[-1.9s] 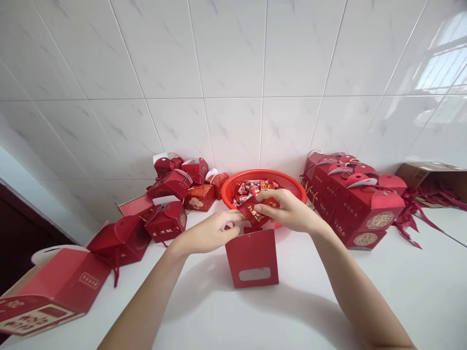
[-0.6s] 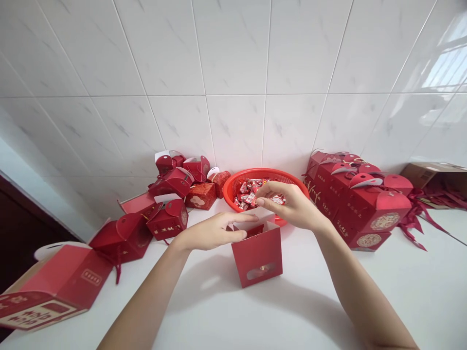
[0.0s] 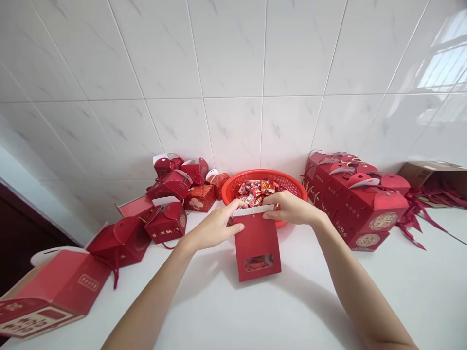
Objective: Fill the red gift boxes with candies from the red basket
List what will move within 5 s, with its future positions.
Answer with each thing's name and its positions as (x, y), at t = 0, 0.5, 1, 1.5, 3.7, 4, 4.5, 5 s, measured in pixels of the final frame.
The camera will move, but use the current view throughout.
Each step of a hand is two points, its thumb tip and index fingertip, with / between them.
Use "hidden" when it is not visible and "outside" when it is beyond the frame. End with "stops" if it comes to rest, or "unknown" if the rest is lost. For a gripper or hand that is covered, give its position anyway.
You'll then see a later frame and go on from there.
red gift box with clear window: (257, 246) (257, 248) (276, 256) (431, 275) (409, 234) stops
red gift box with slotted flaps and cream label: (55, 292) (55, 292) (55, 292) hidden (114, 291) (155, 287) (271, 267) (261, 257)
handful of red wrapped candies: (258, 262) (257, 264) (275, 276) (411, 282) hidden hidden hidden hidden
left hand: (243, 225)/(248, 208) (243, 225)/(241, 226) (253, 227)/(256, 211) (256, 227)/(257, 214) (117, 263)/(112, 274) (141, 258)/(153, 262) (257, 237)/(262, 240) unknown
right hand: (262, 218)/(271, 218) (264, 218)/(270, 221) (295, 231)/(297, 239) outside (307, 268)/(298, 272) (301, 270)/(292, 274) (290, 276)/(275, 249) (285, 278)/(278, 256)

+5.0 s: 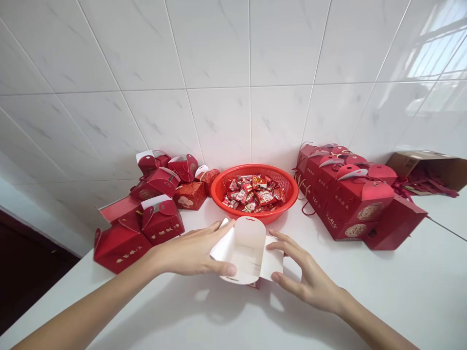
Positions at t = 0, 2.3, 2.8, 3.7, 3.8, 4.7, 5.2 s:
handful of red and white wrapped candies: hidden hidden hidden (252, 183) (253, 184) (250, 193) (251, 204)
right hand: (274, 274)/(267, 252) (269, 214)/(253, 207) (265, 217)/(253, 210) (261, 188)/(264, 188) (262, 187)/(264, 187) (260, 188)/(261, 187) (259, 193)/(259, 195)

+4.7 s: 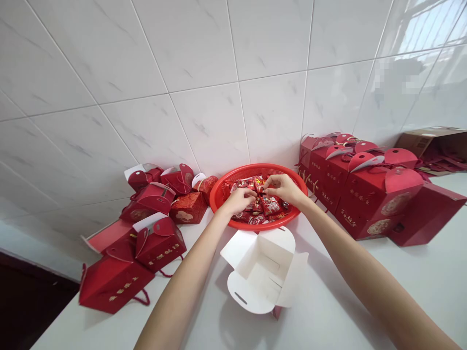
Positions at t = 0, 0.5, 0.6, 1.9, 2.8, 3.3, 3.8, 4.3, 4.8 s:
handful of red and white wrapped candies: (253, 197) (256, 210) (257, 204) (247, 187) (243, 184) stops
left hand: (255, 199)/(259, 198) (257, 226)/(260, 225) (262, 216)/(263, 214) (254, 181)/(250, 186) (244, 176)/(239, 181) (246, 178)/(239, 183) stops
right hand: (264, 192)/(265, 190) (263, 197)/(263, 199) (259, 195)/(263, 199) (255, 195)/(256, 191) (263, 211)/(259, 211) (265, 190)/(259, 191) (266, 212)/(256, 202) (263, 218)/(246, 201) (260, 220)/(255, 221)

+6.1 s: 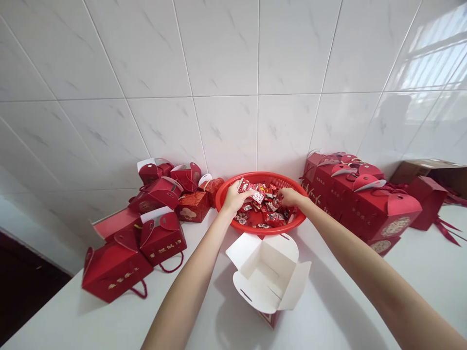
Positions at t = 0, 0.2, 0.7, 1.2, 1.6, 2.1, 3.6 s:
red gift box with slotted flaps and cream label: (267, 277) (267, 277) (267, 277) (267, 277) (267, 277) (267, 277) (282, 303)
handful of red and white wrapped candies: (252, 193) (252, 193) (252, 195) (252, 191) (255, 194) (246, 215) hidden
left hand: (259, 190)/(251, 185) (258, 191)/(251, 185) (258, 192)/(252, 186) (257, 188)/(249, 184) (262, 191)/(254, 185) (241, 203)/(242, 200) (287, 307)/(281, 290)
right hand: (281, 206)/(276, 200) (284, 200)/(277, 197) (283, 215)/(275, 207) (275, 194)/(267, 185) (268, 205)/(273, 197) (267, 226)/(263, 221) (299, 290)/(285, 273)

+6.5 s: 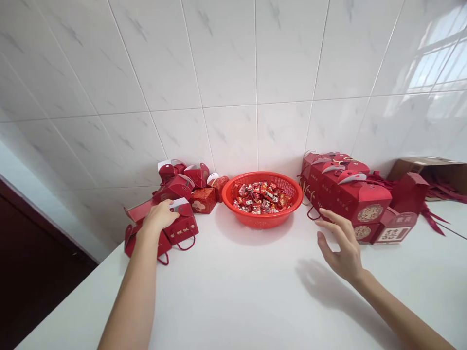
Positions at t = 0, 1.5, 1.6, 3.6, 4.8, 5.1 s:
dark red gift box with rope handles: (179, 223) (262, 268) (259, 265) (263, 234) stops
left hand: (179, 213)/(175, 206) (253, 253)/(251, 243) (239, 274)/(251, 243) (250, 219)/(254, 216) (262, 188)/(264, 192) (253, 189)/(256, 193)
right hand: (321, 232)/(314, 224) (276, 296)/(270, 235) (275, 294)/(269, 235) (267, 217)/(266, 214) (257, 195)/(259, 193) (262, 187)/(269, 188)

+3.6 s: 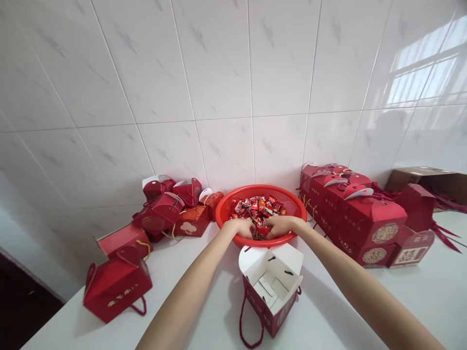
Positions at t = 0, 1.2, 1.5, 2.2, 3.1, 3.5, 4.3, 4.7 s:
red candies with round white labels: hidden (262, 211) (267, 203) (269, 202) (269, 205) (270, 203) (270, 208) (273, 203)
bunch of pink and red wrapped candies: hidden hidden hidden hidden hidden (251, 216) (256, 211) (257, 201)
left hand: (249, 243)/(253, 238) (263, 207)/(264, 211) (251, 207)/(255, 211) (245, 223)/(251, 218) (249, 239)/(254, 230) (250, 230)/(254, 226) (252, 212)/(262, 204) (252, 204)/(253, 195)
right hand: (269, 239)/(268, 236) (257, 214)/(258, 212) (262, 205)/(269, 205) (266, 206)/(275, 205) (263, 208)/(267, 207) (266, 205)/(266, 205) (265, 209)/(264, 209) (267, 203)/(270, 205)

